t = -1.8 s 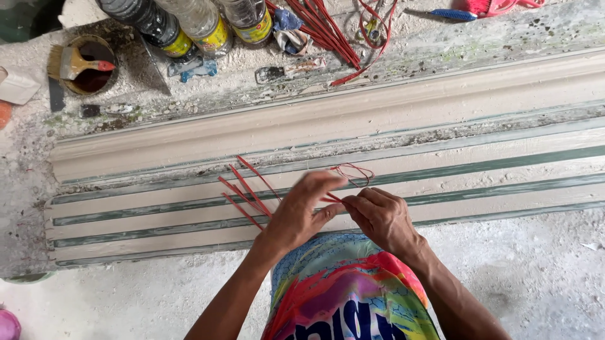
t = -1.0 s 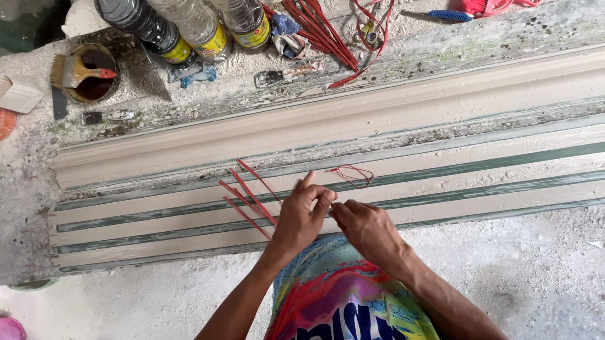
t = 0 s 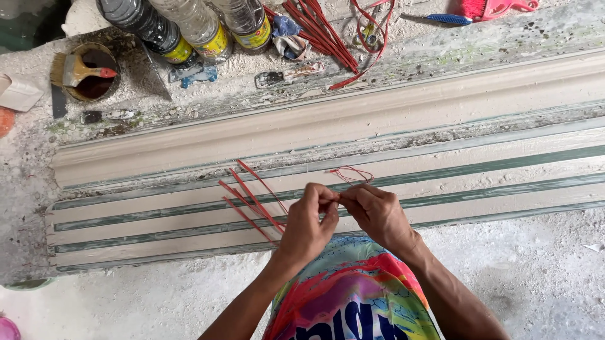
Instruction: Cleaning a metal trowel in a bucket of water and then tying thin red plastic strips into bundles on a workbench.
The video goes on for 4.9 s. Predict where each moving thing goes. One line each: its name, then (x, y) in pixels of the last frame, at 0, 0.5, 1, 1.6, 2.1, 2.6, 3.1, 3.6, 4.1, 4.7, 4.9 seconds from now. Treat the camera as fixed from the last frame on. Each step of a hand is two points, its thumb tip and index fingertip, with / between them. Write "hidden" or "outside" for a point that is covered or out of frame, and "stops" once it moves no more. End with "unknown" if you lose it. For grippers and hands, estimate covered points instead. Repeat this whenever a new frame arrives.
thin red plastic strip: (337, 200) (337, 195) (334, 205) (327, 191) (349, 177) (332, 203) (344, 204) (339, 193) (324, 191) (329, 194) (341, 197)
left hand: (337, 205)/(327, 195) (335, 200)/(335, 188) (334, 212)/(326, 208) (313, 185)/(319, 188) (357, 201)/(345, 197) (322, 203)/(316, 199) (336, 218)/(334, 222) (323, 196)/(319, 198) (315, 187)/(308, 186) (318, 187)/(310, 189) (336, 197)/(333, 202)
right hand: (345, 202)/(347, 198) (343, 202)/(344, 194) (339, 204)/(351, 194) (343, 216)/(327, 204) (339, 174)/(350, 171) (338, 213)/(337, 218) (342, 193)/(350, 193) (337, 197)/(345, 202) (337, 205)/(339, 208) (344, 208)/(341, 209) (338, 191)/(344, 198)

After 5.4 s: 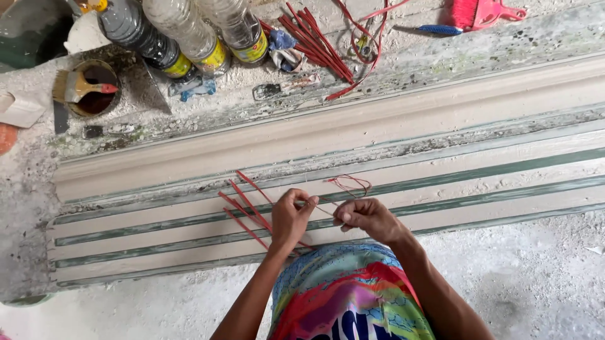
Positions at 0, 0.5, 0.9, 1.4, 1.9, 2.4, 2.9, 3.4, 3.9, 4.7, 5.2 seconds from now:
thin red plastic strip: (326, 207) (355, 215) (331, 209) (355, 181) stops
thin red plastic strip: (261, 192) (261, 192) (261, 192) (261, 192) (263, 202) (320, 182) (337, 194) (306, 211) (309, 219) (329, 216) (332, 222)
left hand: (318, 198)/(309, 201) (365, 220)/(355, 226) (320, 206)/(324, 218) (265, 204)/(264, 203) (280, 205)/(272, 213) (331, 226)/(327, 224) (313, 223)/(311, 222) (319, 209)/(313, 191) (321, 211)/(322, 208) (328, 209)/(324, 210) (322, 204)/(322, 211)
right hand: (342, 213)/(339, 217) (351, 191)/(358, 198) (346, 209)/(350, 217) (375, 183)/(382, 187) (377, 190)/(380, 194) (329, 191)/(324, 193) (359, 197)/(348, 196) (344, 223)/(334, 215) (343, 226)/(333, 215) (333, 219)/(334, 211) (338, 222)/(336, 217)

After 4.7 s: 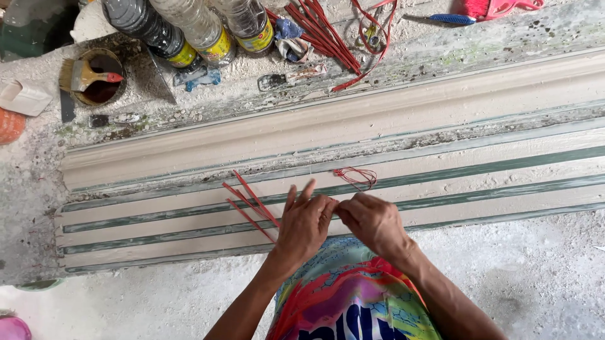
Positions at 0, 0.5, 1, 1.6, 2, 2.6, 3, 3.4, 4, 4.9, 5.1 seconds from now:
thin red plastic strip: (336, 207) (336, 213) (344, 206) (338, 210) (337, 212) (326, 202) (349, 187) (335, 202) (333, 206) (354, 202) (352, 211)
left hand: (332, 204)/(328, 204) (326, 199)/(327, 205) (342, 211)/(338, 203) (334, 205)/(335, 208) (337, 217)/(328, 210) (317, 186)/(322, 190) (356, 207)/(348, 204) (331, 207)/(325, 209) (324, 207)/(318, 210) (340, 213)/(341, 224) (351, 230)/(345, 234)
right hand: (338, 214)/(339, 205) (342, 217)/(340, 211) (346, 206)/(350, 203) (345, 205)/(341, 197) (338, 211)/(354, 200) (349, 231)/(333, 211) (343, 183)/(353, 179) (349, 207)/(348, 213) (355, 210)/(351, 211) (350, 196)/(362, 203) (354, 193)/(364, 201)

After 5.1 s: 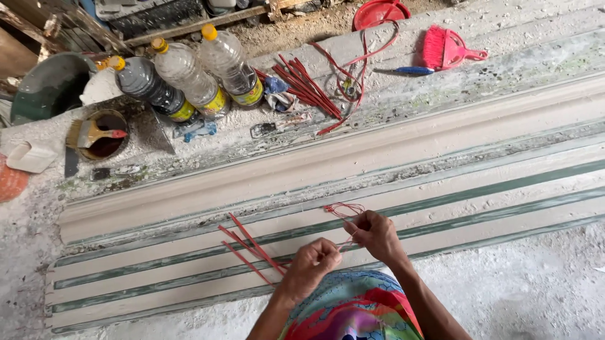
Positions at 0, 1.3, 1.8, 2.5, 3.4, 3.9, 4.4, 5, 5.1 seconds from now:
thin red plastic strip: (344, 241) (324, 228) (334, 242) (348, 239) (346, 207) stops
thin red plastic strip: (255, 245) (255, 245) (255, 245) (255, 245) (255, 245) (253, 242) (272, 227) (342, 230) (339, 238)
thin red plastic strip: (248, 246) (248, 246) (248, 246) (248, 246) (248, 246) (248, 246) (264, 227) (270, 227) (270, 227)
left hand: (344, 259)/(339, 264) (313, 222)/(309, 223) (320, 235)/(320, 237) (358, 246)/(347, 254) (273, 242)/(271, 240) (268, 265)/(274, 257) (284, 231)/(284, 228) (315, 250)/(313, 252) (310, 246)/(307, 246)
right hand: (345, 224)/(355, 231) (336, 238)/(343, 245) (350, 230)/(348, 233) (345, 212)/(351, 221) (370, 212)/(378, 213) (367, 218)/(370, 224) (335, 226)/(334, 225) (363, 206)/(355, 210) (360, 213)/(353, 217)

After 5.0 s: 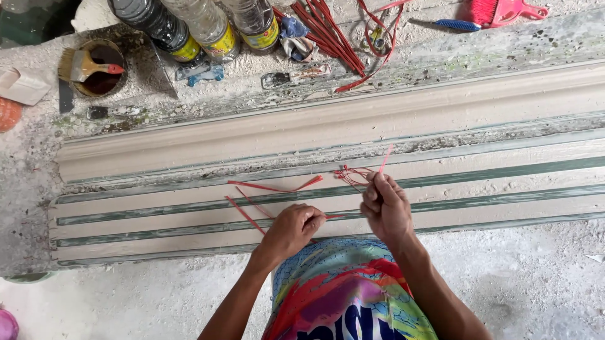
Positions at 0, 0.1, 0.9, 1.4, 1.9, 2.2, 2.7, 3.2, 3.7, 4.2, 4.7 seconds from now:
thin red plastic strip: (364, 206) (360, 215) (343, 205) (344, 207) (347, 212) (343, 211) (347, 202) (347, 205) (342, 212) (340, 201) (364, 212)
left hand: (323, 218)/(320, 219) (318, 214)/(314, 213) (334, 206)/(333, 199) (328, 201)/(322, 208) (340, 206)/(328, 211) (329, 197)/(333, 213) (342, 208)/(334, 202) (337, 204)/(341, 198) (336, 215)/(327, 208) (319, 191)/(326, 191) (364, 220)/(349, 214)
right hand: (380, 178)/(371, 181) (376, 184)/(367, 188) (351, 212)/(348, 206) (353, 214)/(353, 202) (342, 214)/(347, 207) (344, 215)/(345, 211) (348, 204)/(352, 200) (346, 205)/(347, 196) (342, 206)/(356, 197) (344, 224)/(330, 215) (351, 189)/(363, 187)

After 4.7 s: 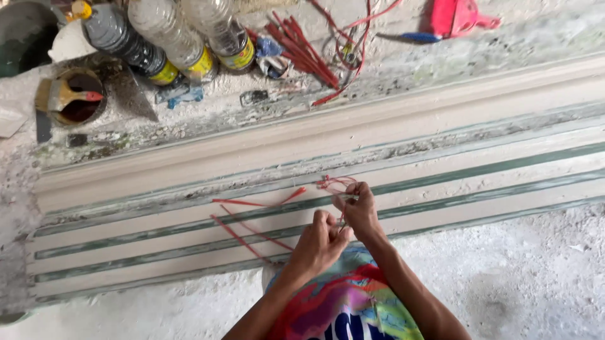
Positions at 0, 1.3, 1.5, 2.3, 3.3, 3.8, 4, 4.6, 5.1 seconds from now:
thin red plastic strip: (342, 215) (300, 209) (297, 217) (294, 203) (307, 206) (306, 210) (313, 212) (316, 207) (334, 202)
left hand: (347, 225)/(333, 220) (285, 216)/(282, 221) (282, 223)/(279, 228) (279, 209)/(275, 215) (297, 199)/(297, 201) (295, 202)/(290, 206) (305, 205)/(303, 209) (301, 206)/(300, 208) (329, 225)/(327, 232)
right hand: (335, 195)/(346, 193) (306, 141)/(324, 116) (305, 139)/(325, 116) (297, 187)/(298, 178) (318, 207)/(321, 211) (328, 216)/(320, 218) (321, 211)/(336, 214) (328, 201)/(333, 190) (331, 200)/(334, 195)

